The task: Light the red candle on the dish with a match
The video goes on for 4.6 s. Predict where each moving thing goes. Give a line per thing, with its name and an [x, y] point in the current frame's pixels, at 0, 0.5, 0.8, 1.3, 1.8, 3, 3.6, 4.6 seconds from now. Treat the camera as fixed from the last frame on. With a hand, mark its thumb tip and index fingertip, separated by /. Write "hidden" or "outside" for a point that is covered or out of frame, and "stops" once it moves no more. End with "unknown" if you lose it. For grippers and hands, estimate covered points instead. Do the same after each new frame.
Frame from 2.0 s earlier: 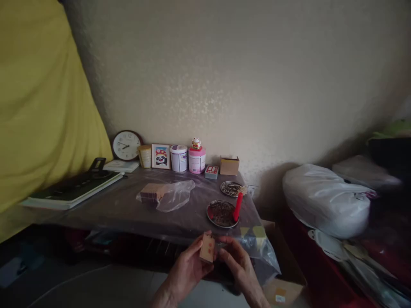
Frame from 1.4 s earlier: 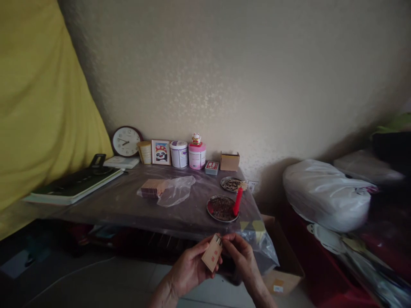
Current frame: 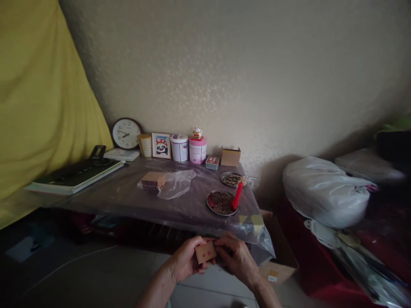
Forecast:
small brown matchbox: [205, 252] [205, 254] [205, 253] [205, 256] [206, 251] [216, 253] [216, 247] [217, 247]
wooden matchstick: hidden hidden hidden hidden [216, 244] [225, 234] [225, 232] [224, 232]
left hand: [206, 241]/[216, 243] [206, 242]/[217, 242] [208, 240]/[217, 243] [209, 242]/[218, 246] [208, 239]/[216, 235] [212, 268]/[219, 237] [214, 262]/[219, 232] [216, 264]/[219, 232]
right hand: [218, 248]/[213, 251] [219, 248]/[215, 251] [219, 247]/[217, 254] [219, 251]/[217, 256] [220, 243]/[218, 244] [233, 233]/[235, 237] [232, 231]/[231, 231] [230, 233]/[228, 233]

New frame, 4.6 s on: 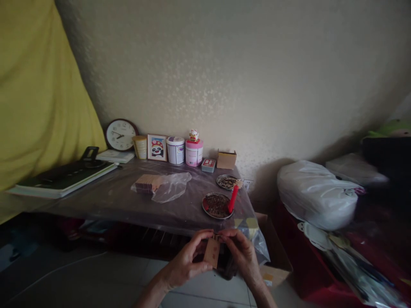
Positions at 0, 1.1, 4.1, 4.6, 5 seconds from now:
small brown matchbox: [212, 252] [209, 241] [210, 240] [206, 233] [206, 232]
wooden matchstick: [218, 235] [223, 229] [218, 236] [225, 226] [216, 229]
left hand: [210, 269]/[213, 236] [208, 254]/[209, 227] [207, 239]/[209, 235] [205, 232]/[208, 230] [202, 232]/[206, 228]
right hand: [225, 237]/[223, 237] [229, 234]/[228, 230] [220, 244]/[218, 235] [234, 233]/[231, 227] [224, 236]/[219, 231]

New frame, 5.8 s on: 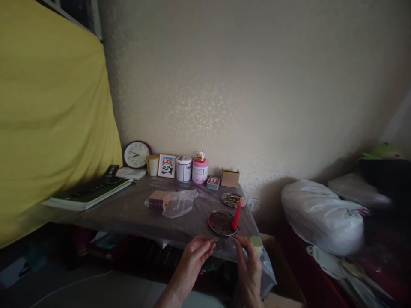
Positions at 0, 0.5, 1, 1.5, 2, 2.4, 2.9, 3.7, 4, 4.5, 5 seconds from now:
small brown matchbox: [213, 243] [211, 244] [210, 241] [204, 236] [203, 236] [202, 236] [202, 235] [204, 236] stops
wooden matchstick: [231, 238] [222, 240] [231, 237] [240, 237] [244, 237] [242, 233] [247, 215] [248, 203] stops
left hand: [208, 242]/[211, 240] [209, 241]/[211, 241] [206, 240]/[209, 239] [199, 236]/[203, 234] [200, 234]/[203, 233] [199, 235]/[203, 233] [198, 234]/[202, 232] [201, 234]/[203, 234] stops
right hand: [237, 244]/[235, 241] [230, 250]/[227, 246] [237, 243]/[236, 241] [247, 241]/[242, 240] [250, 242]/[248, 240] [249, 240]/[250, 240] [255, 220]/[255, 220] [254, 207]/[254, 208] [253, 206]/[252, 209] stops

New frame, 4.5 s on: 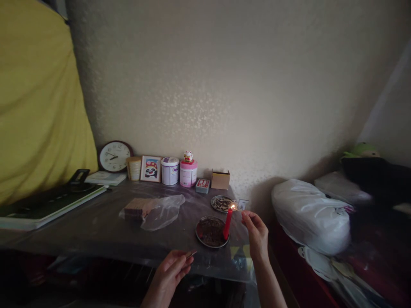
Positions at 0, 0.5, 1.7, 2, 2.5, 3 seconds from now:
wooden matchstick: [238, 210] [238, 211] [253, 206] [268, 223] [264, 223] [292, 217]
right hand: [244, 213]/[243, 215] [243, 213]/[243, 216] [264, 212]/[262, 216] [278, 221]/[282, 225] [271, 226]/[271, 227] [291, 224]/[285, 227]

